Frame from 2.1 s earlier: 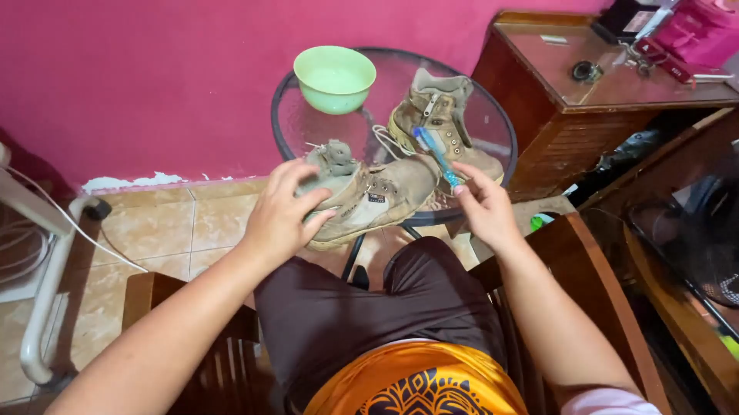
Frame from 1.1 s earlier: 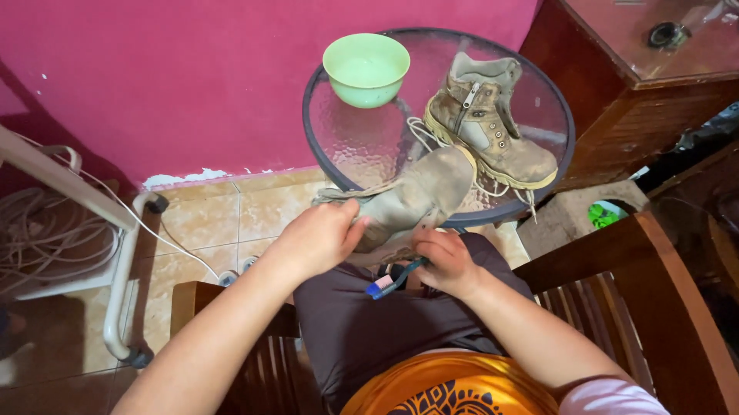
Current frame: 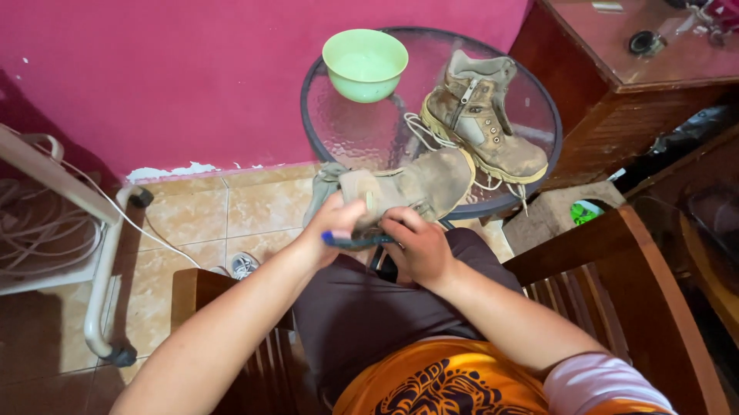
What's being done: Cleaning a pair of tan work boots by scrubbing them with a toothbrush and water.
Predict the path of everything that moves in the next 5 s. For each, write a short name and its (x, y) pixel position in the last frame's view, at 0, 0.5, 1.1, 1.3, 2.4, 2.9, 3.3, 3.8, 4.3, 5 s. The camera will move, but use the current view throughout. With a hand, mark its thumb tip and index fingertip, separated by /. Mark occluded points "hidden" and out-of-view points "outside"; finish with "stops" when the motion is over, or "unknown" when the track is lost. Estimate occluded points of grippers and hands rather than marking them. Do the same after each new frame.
tan unlaced work boot: (398, 194) (379, 142) (379, 171) (380, 173) (387, 183) (396, 188) (400, 194) (408, 188) (404, 194) (407, 201)
blue toothbrush: (359, 241) (370, 217) (380, 232) (376, 236) (378, 204) (384, 226) (394, 230) (411, 202) (421, 199) (411, 225)
left hand: (375, 202)/(371, 198) (347, 183)/(347, 162) (358, 192)/(351, 173) (345, 183)/(352, 167) (325, 163)/(367, 154) (363, 182)/(374, 165) (355, 182)/(369, 158) (367, 199)/(370, 151) (364, 202)/(368, 153) (369, 202)/(377, 159)
right hand: (383, 233)/(382, 228) (388, 204)/(386, 203) (394, 221)/(395, 221) (389, 232)/(392, 225) (420, 226)/(396, 212) (434, 235)/(411, 231) (447, 236)/(420, 232) (460, 236)/(434, 216) (469, 232)/(443, 212) (468, 242)/(432, 231)

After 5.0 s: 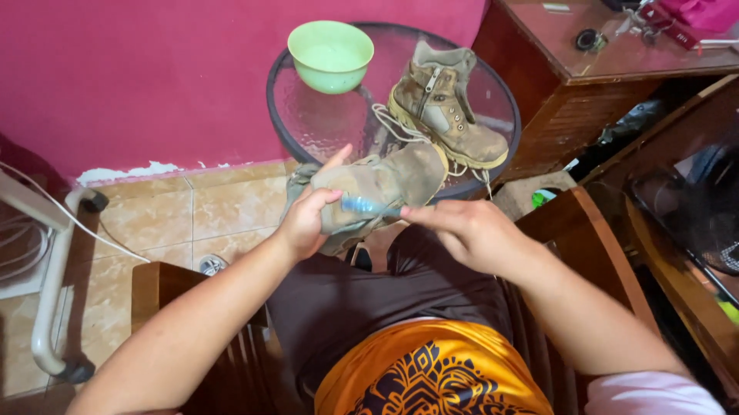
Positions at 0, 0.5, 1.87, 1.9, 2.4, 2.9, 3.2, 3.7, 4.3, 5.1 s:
tan unlaced work boot: (375, 188) (373, 213) (380, 225) (380, 225) (374, 238) (368, 192) (363, 167) (356, 172) (362, 176) (374, 143)
blue toothbrush: (379, 209) (432, 188) (409, 177) (413, 176) (398, 201) (448, 162) (451, 179) (434, 206) (408, 213) (369, 221)
left hand: (337, 190)/(344, 147) (338, 196)/(356, 159) (334, 206)/(369, 172) (333, 204)/(366, 168) (341, 213)/(376, 181) (339, 186)/(350, 157) (326, 181)/(313, 135) (384, 242)/(360, 253) (396, 259)/(362, 214) (332, 185)/(336, 164)
right hand: (433, 222)/(399, 213) (465, 174)/(476, 174) (457, 166)/(443, 166) (457, 169)/(444, 173) (423, 213)/(407, 214) (429, 203)/(431, 181) (420, 209)/(425, 192) (396, 229)/(407, 207) (383, 239)/(396, 222) (395, 237)/(389, 223)

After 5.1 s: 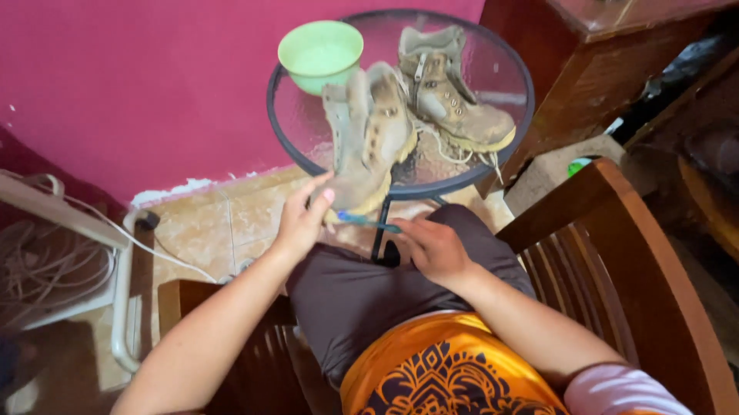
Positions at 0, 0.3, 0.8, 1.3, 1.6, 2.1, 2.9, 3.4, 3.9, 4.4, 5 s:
tan unlaced work boot: (367, 144) (358, 139) (350, 138) (343, 134) (338, 136) (336, 138) (337, 138) (341, 136) (336, 135) (343, 135) (351, 142)
blue toothbrush: (372, 222) (379, 197) (382, 169) (361, 191) (376, 172) (397, 126) (392, 140) (379, 160) (418, 124) (395, 140) (411, 102)
left hand: (330, 192)/(333, 170) (310, 184)/(323, 170) (301, 175)/(319, 184) (308, 172)/(318, 178) (305, 173)/(317, 182) (297, 168)/(311, 177) (297, 171)/(310, 179) (296, 172)/(299, 164) (317, 184)/(308, 173) (331, 193)/(317, 177) (337, 200)/(319, 176)
right hand: (399, 236)/(392, 222) (399, 218)/(392, 205) (402, 193)/(396, 183) (388, 201)/(379, 191) (402, 185)/(392, 178) (420, 157)/(412, 146) (417, 163)/(415, 157) (408, 181)/(396, 169) (441, 150)/(432, 141) (422, 161)/(413, 151) (441, 122)/(434, 112)

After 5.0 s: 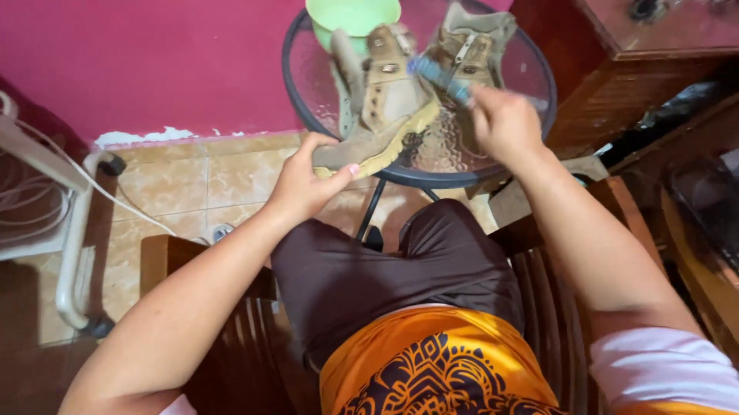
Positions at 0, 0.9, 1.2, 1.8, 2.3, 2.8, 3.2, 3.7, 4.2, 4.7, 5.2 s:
tan unlaced work boot: (381, 110) (407, 140) (426, 157) (428, 160) (427, 155) (427, 155) (421, 158) (426, 152) (425, 159) (427, 151) (431, 157)
blue toothbrush: (445, 81) (455, 120) (479, 158) (462, 203) (492, 156) (505, 143) (480, 172) (506, 134) (475, 182) (501, 135) (449, 197)
left hand: (356, 170)/(337, 141) (372, 201)/(356, 167) (382, 223)/(373, 180) (388, 230)/(377, 182) (391, 224)/(377, 181) (385, 220)/(369, 179) (386, 225)/(372, 181) (390, 224)/(373, 181) (390, 225)/(375, 182) (393, 224)/(375, 183) (395, 232)/(380, 188)
right hand: (472, 107)/(466, 96) (493, 141)/(487, 126) (530, 185)/(506, 167) (516, 213)/(498, 193) (529, 179)/(516, 159) (530, 178)/(526, 161) (517, 188)/(507, 177) (528, 168)/(523, 160) (513, 197)/(503, 184) (526, 173)/(516, 163) (490, 205)/(483, 191)

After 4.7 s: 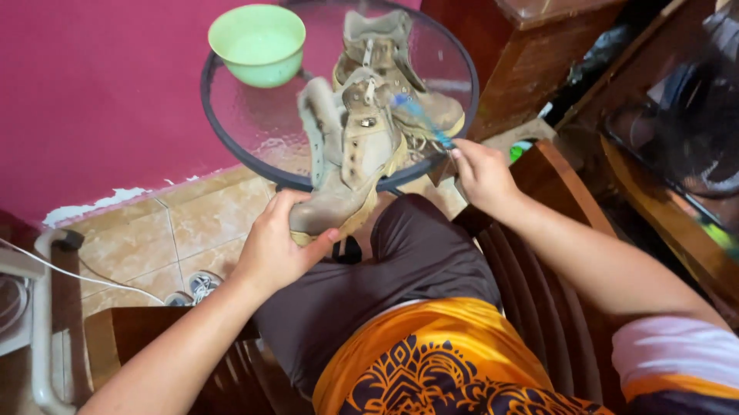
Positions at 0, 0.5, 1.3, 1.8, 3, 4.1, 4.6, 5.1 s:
blue toothbrush: (425, 123) (390, 195) (419, 148) (419, 141) (413, 151) (427, 119) (408, 157) (438, 121)
right hand: (457, 154)/(447, 147) (430, 192)/(421, 181) (445, 163)/(439, 154) (447, 165)/(440, 154) (441, 170)/(435, 162) (453, 154)/(442, 144) (442, 172)/(433, 162) (461, 151)/(455, 138)

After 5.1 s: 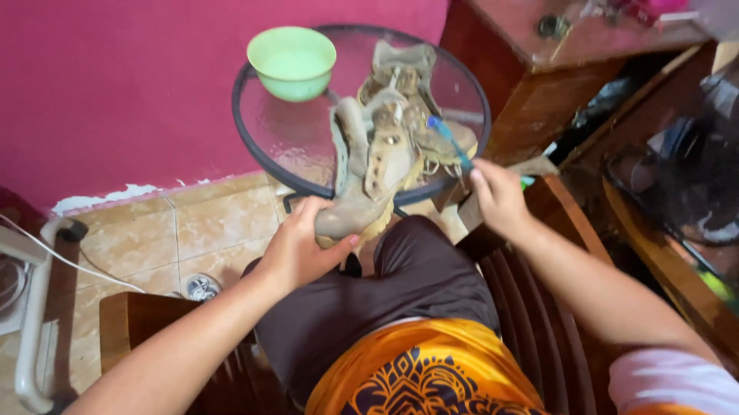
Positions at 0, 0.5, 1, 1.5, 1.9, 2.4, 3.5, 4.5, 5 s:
blue toothbrush: (453, 144) (404, 205) (432, 165) (414, 193) (437, 183) (447, 147) (444, 152) (439, 153) (462, 140)
left hand: (358, 243)/(333, 207) (367, 251)/(343, 210) (366, 249)/(341, 209) (364, 258)/(343, 215) (363, 250)/(340, 210) (353, 239)/(330, 204) (338, 233)/(323, 200) (347, 253)/(333, 209) (346, 248)/(331, 209)
right hand: (472, 174)/(467, 161) (438, 210)/(430, 201) (463, 184)/(453, 173) (456, 196)/(449, 189) (462, 195)/(454, 189) (466, 176)/(458, 177) (461, 188)/(450, 180) (459, 191)/(449, 164) (476, 177)/(466, 149)

